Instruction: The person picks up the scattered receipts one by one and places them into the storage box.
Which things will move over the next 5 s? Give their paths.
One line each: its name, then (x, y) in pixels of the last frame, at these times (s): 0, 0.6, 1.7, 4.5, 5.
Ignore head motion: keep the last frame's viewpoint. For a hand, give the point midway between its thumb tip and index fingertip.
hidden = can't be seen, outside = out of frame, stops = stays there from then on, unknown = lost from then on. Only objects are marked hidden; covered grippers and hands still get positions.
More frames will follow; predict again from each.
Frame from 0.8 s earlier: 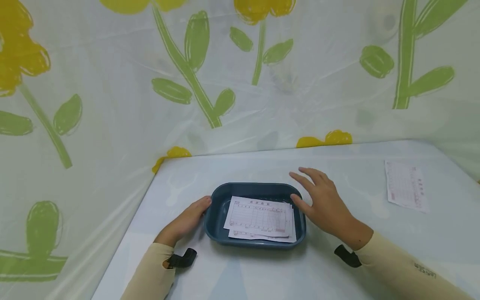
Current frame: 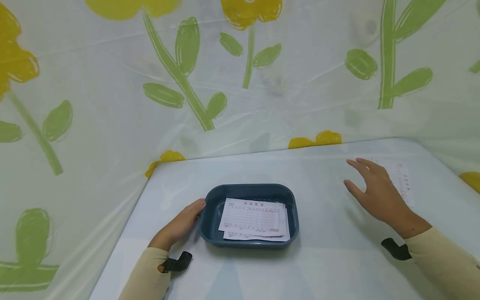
right hand: (346, 173) (382, 171) (389, 182) unknown

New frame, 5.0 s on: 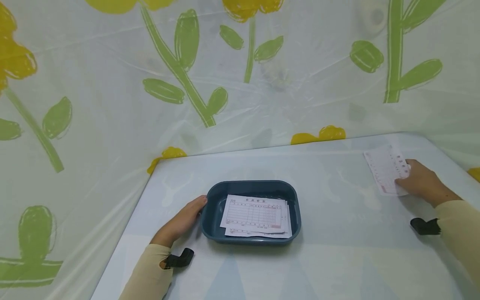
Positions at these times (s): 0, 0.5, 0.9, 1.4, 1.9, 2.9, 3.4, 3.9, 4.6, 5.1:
white receipt with red print: hidden (380, 167) (368, 164) (349, 164) (321, 173) (273, 192) (265, 194) (262, 197) (257, 203) (254, 207)

